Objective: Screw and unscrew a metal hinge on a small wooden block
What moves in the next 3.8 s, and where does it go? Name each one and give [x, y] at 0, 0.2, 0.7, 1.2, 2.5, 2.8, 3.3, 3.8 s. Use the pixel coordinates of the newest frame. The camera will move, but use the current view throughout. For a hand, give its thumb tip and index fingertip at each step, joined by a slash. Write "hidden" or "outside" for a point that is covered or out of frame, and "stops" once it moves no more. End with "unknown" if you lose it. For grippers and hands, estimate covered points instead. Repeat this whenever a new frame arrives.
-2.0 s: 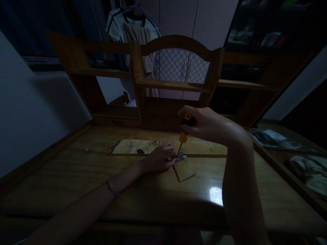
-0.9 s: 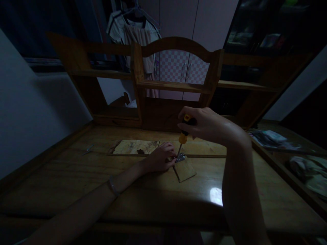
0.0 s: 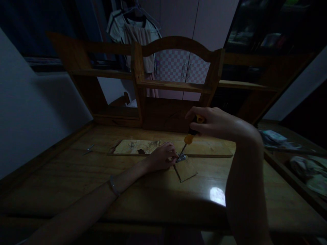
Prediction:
yellow and black screwdriver: [190, 137] [188, 137] [185, 136] [184, 135] [182, 136] stops
left hand: [176, 159]/[178, 159] [177, 160]/[178, 159] [179, 161]/[177, 160] [179, 162]/[177, 160] [180, 163]/[180, 161] stops
right hand: [191, 125]/[188, 122] [189, 126]/[185, 121] [189, 127]/[181, 116] [180, 124]/[179, 119] [179, 126]/[176, 120] [181, 129]/[174, 120] [178, 129]/[174, 121] [182, 127]/[178, 121]

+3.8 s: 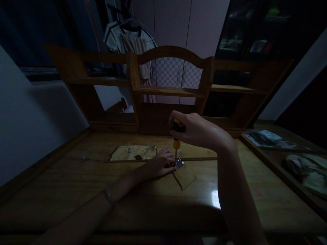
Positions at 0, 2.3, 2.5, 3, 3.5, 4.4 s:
yellow and black screwdriver: [177, 142] [212, 134] [209, 137] [197, 135] [194, 138] [189, 141]
small metal hinge: [179, 163] [188, 174] [188, 174] [183, 164] hidden hidden
right hand: [175, 133]/[172, 127] [217, 118]/[212, 111] [210, 124]/[207, 119] [200, 124]/[198, 120] [196, 127]/[193, 123] [190, 130]/[187, 126]

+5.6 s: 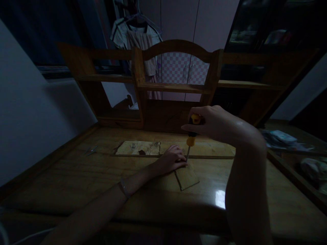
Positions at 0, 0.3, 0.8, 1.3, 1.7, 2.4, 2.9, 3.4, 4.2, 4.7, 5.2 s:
yellow and black screwdriver: [191, 139] [191, 139] [189, 137] [191, 138] [192, 140] [192, 139] [191, 139] [190, 139] [193, 131] [207, 116] [214, 115]
left hand: [189, 167]/[187, 164] [189, 167]/[186, 164] [188, 167]/[186, 163] [187, 167]/[186, 165] [181, 162]/[185, 163] [187, 164]/[186, 162] [187, 165]/[186, 163] [188, 165]/[187, 164] [187, 163]/[187, 163] [186, 157]/[187, 157] [186, 161]/[187, 160]
right hand: [186, 127]/[194, 125] [182, 124]/[193, 124] [190, 127]/[185, 119] [189, 125]/[188, 124] [188, 123]/[186, 124] [191, 128]/[187, 125] [186, 125]/[188, 125] [185, 125]/[186, 124] [193, 115]/[189, 108] [217, 91]/[214, 82] [225, 87]/[225, 75]

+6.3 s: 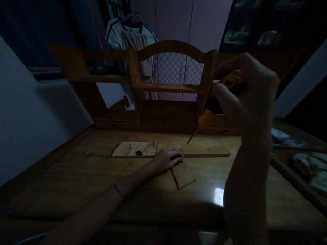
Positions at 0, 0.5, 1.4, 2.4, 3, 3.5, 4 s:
yellow and black screwdriver: [207, 116] [209, 116] [225, 116] [207, 115] [210, 117] stops
small metal hinge: [179, 162] [176, 164] [181, 175] [177, 159] [177, 162] [169, 145] [171, 146]
left hand: [183, 160]/[183, 158] [180, 156]/[180, 155] [134, 145]/[135, 141] [175, 165]/[175, 162] [176, 162]/[175, 162] [171, 144]/[169, 147] [174, 149]/[173, 146]
right hand: [215, 86]/[217, 74] [219, 86]/[218, 72] [236, 83]/[241, 60] [214, 88]/[214, 74] [218, 88]/[218, 73] [220, 87]/[221, 72] [220, 85]/[222, 71]

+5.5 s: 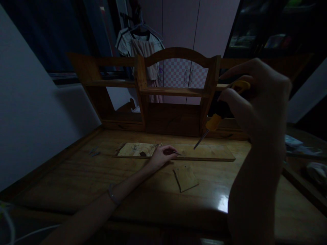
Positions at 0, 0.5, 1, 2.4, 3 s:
small metal hinge: [179, 154] [179, 154] [180, 155] [178, 163] [178, 163]
left hand: [178, 155]/[177, 153] [179, 155]/[177, 153] [179, 158]/[177, 156] [180, 163]/[180, 160] [180, 164]/[180, 160]

